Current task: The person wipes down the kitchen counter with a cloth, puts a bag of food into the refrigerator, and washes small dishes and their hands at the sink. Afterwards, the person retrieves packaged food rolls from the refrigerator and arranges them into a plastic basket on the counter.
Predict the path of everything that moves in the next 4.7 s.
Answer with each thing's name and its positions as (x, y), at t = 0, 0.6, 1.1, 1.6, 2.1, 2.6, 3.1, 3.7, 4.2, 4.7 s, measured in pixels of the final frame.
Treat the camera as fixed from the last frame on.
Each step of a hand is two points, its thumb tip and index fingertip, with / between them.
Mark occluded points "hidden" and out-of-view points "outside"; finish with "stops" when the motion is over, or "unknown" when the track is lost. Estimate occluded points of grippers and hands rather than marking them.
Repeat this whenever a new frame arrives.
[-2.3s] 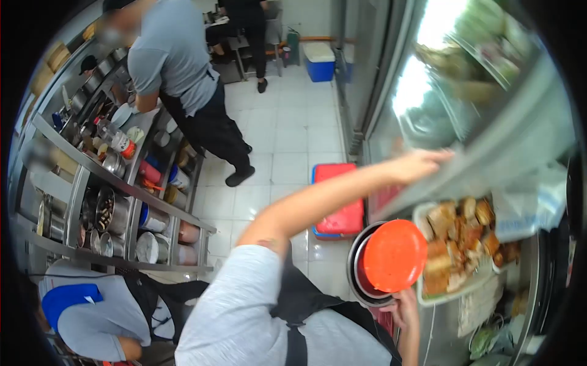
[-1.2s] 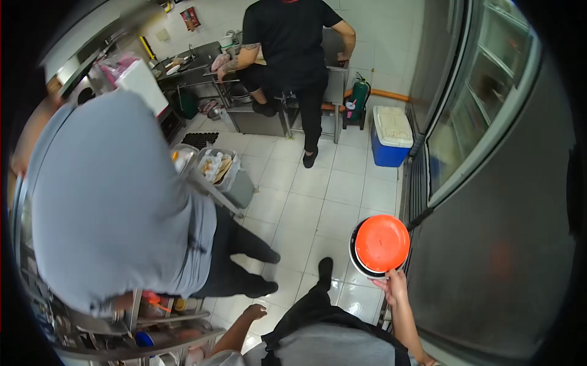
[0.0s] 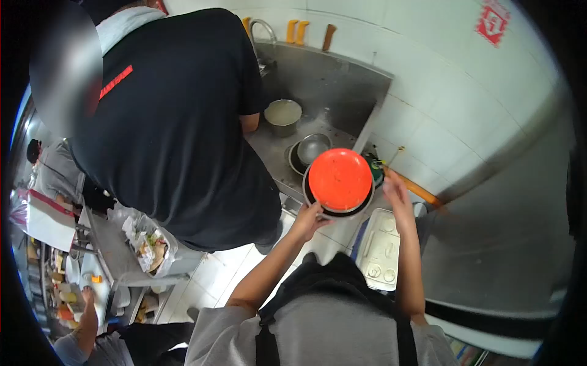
red plastic plate with legs: (340, 179) (294, 106) (285, 106) (288, 96) (281, 90) stops
round metal pot: (338, 189) (296, 106) (283, 104) (278, 91) stops
left hand: (320, 206)/(321, 199) (295, 125)/(287, 124) (283, 122)/(279, 122) (282, 105)/(272, 95) (273, 81)/(276, 79) (273, 73)/(278, 71) (273, 73)/(278, 71) (283, 75)/(283, 74) (284, 61)/(286, 65) (288, 115)/(272, 108)
right hand: (387, 187)/(391, 173) (279, 71)/(275, 71) (287, 102)/(289, 94) (290, 91)/(288, 90) (272, 76)/(269, 78) (273, 67)/(266, 71) (283, 71)/(274, 76) (266, 59)/(274, 66) (243, 43)/(240, 42) (241, 67)/(237, 66)

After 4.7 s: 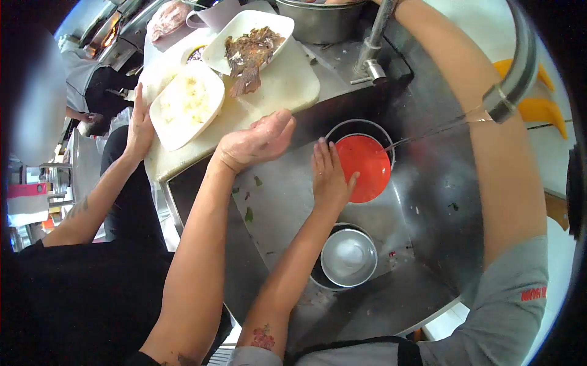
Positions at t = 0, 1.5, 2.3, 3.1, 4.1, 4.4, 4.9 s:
red plastic plate with legs: (361, 168) hidden (420, 144) (390, 164) (399, 165) (403, 171) (410, 180)
blue-green scouring pad: hidden (363, 149) (410, 152) (360, 135) (394, 150) (375, 124) (378, 146)
left hand: (351, 173)/(331, 142) (348, 146)/(329, 138) (405, 136)/(393, 127) (350, 110)/(357, 124) (394, 130)/(389, 113) (368, 121)/(378, 119) (371, 131)/(383, 133)
right hand: (317, 11)/(310, 3) (368, 130)/(357, 132) (400, 156)/(417, 139) (353, 154)/(369, 121) (386, 149)/(387, 149) (369, 148)/(380, 119) (363, 170)/(381, 140)

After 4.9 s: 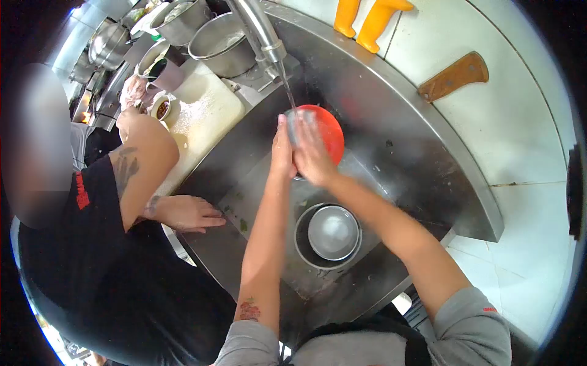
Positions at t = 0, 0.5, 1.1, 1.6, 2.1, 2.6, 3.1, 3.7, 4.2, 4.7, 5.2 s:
red plastic plate with legs: (323, 136) (310, 140) (306, 121) (323, 151) (313, 134) (311, 126) (310, 148) (322, 135) (318, 160) (346, 190) (344, 191)
blue-green scouring pad: (298, 125) (331, 112) (335, 129) (281, 142) (322, 160) (347, 161) (341, 132) (346, 153) (323, 119) (287, 115) (295, 142)
left hand: (280, 116)/(299, 115) (288, 120)/(288, 110) (281, 123)/(280, 107) (269, 133)/(293, 133) (296, 118)/(293, 118) (321, 97)/(321, 92) (315, 86)/(319, 87) (299, 124)/(294, 110) (304, 173)/(306, 152) (335, 191)/(336, 177) (327, 135)/(324, 117)
right hand: (296, 149)/(297, 120) (318, 116)/(327, 116) (322, 136)/(332, 123) (288, 153)/(279, 136) (324, 168)/(319, 157) (330, 163)/(340, 156) (331, 134)/(342, 116) (344, 145)/(342, 137) (319, 126)/(327, 96) (293, 119)/(280, 102) (286, 143)/(286, 134)

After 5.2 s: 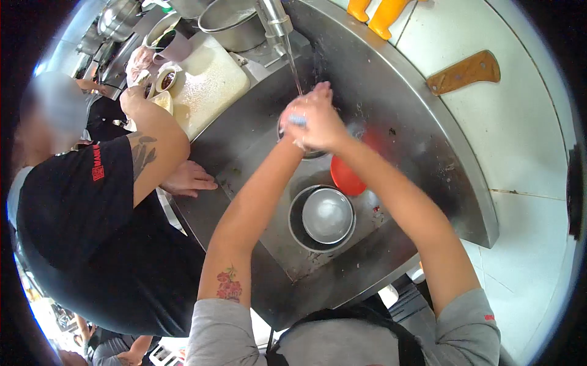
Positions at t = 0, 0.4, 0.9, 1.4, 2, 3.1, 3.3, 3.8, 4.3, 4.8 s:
blue-green scouring pad: (297, 121) (295, 142) hidden hidden (293, 78) (235, 15) stops
left hand: (330, 116)/(329, 98) (306, 100)/(311, 94) (295, 94)/(309, 84) (326, 94)/(320, 109) (286, 89)/(307, 84) (262, 84)/(296, 77) (303, 91)/(314, 100) (312, 88)/(312, 91) (295, 93)/(306, 97) (318, 83)/(299, 94)
right hand: (287, 120)/(288, 111) (286, 141)/(291, 129) (318, 88)/(305, 87) (310, 116)/(296, 122) (298, 61)/(291, 77) (297, 72)/(294, 71) (295, 91)/(291, 100) (298, 67)/(293, 68) (294, 118)/(304, 108) (348, 168)/(350, 150)

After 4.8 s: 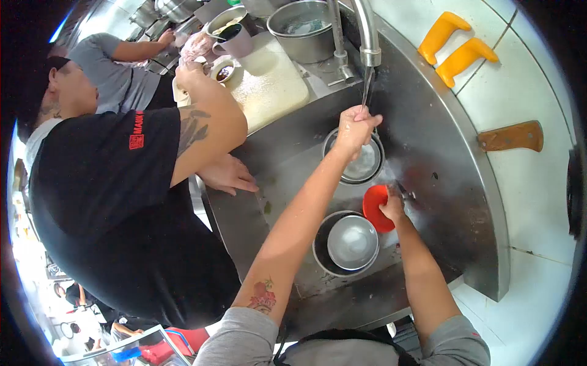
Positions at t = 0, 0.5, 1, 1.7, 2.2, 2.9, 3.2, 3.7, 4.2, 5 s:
red plastic plate with legs: (379, 208) (375, 203) (385, 192) (359, 168) (387, 133) (363, 153) (365, 139) (368, 156) (337, 292) outside
left hand: (378, 115)/(360, 121) (349, 96)/(356, 115) (364, 169)/(354, 163) (349, 138)/(346, 128) (361, 128)/(362, 125) (333, 126)/(331, 115) (338, 131)/(342, 130) (349, 147)/(348, 136) (333, 275)/(336, 270) (268, 344)/(268, 342)
right hand: (381, 200)/(387, 183) (385, 205)/(389, 202) (404, 187)/(400, 187) (350, 100)/(338, 95) (333, 130)/(330, 130) (373, 136)/(374, 129) (377, 142)/(387, 120) (337, 84)/(327, 89) (341, 87)/(335, 73) (292, 341)/(277, 328)

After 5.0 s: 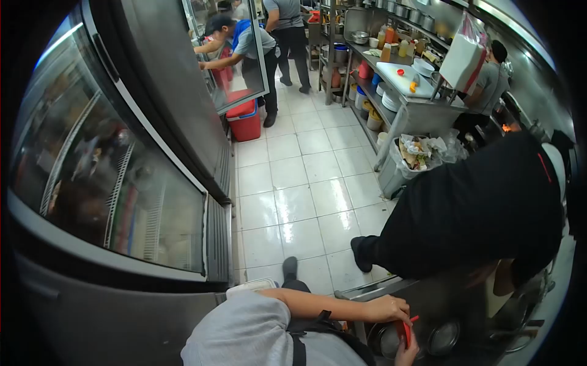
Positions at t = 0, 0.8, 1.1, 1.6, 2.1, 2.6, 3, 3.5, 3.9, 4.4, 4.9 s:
red plastic plate with legs: (406, 331) (292, 178) (256, 181) (227, 181) (185, 254) (174, 269) (150, 315) (125, 321) (164, 288) (147, 304) (169, 306)
steel freezer door: (92, 325) (92, 325) (92, 325) (107, 327) (106, 318) outside outside outside stops
translucent white plastic container: hidden hidden hidden hidden hidden (138, 344) (138, 344) (138, 344) (166, 344) outside outside
left hand: (400, 319)/(408, 323) (161, 242)/(161, 240) unknown
right hand: (400, 337)/(410, 324) (301, 174)/(300, 169) (260, 173)/(262, 173) (226, 167)/(227, 171) (158, 254)/(168, 266) (154, 285)/(171, 295) (140, 334)/(141, 335) (129, 340)/(119, 339) (178, 322)/(182, 331) (156, 343)/(162, 348) (163, 328)/(167, 334)

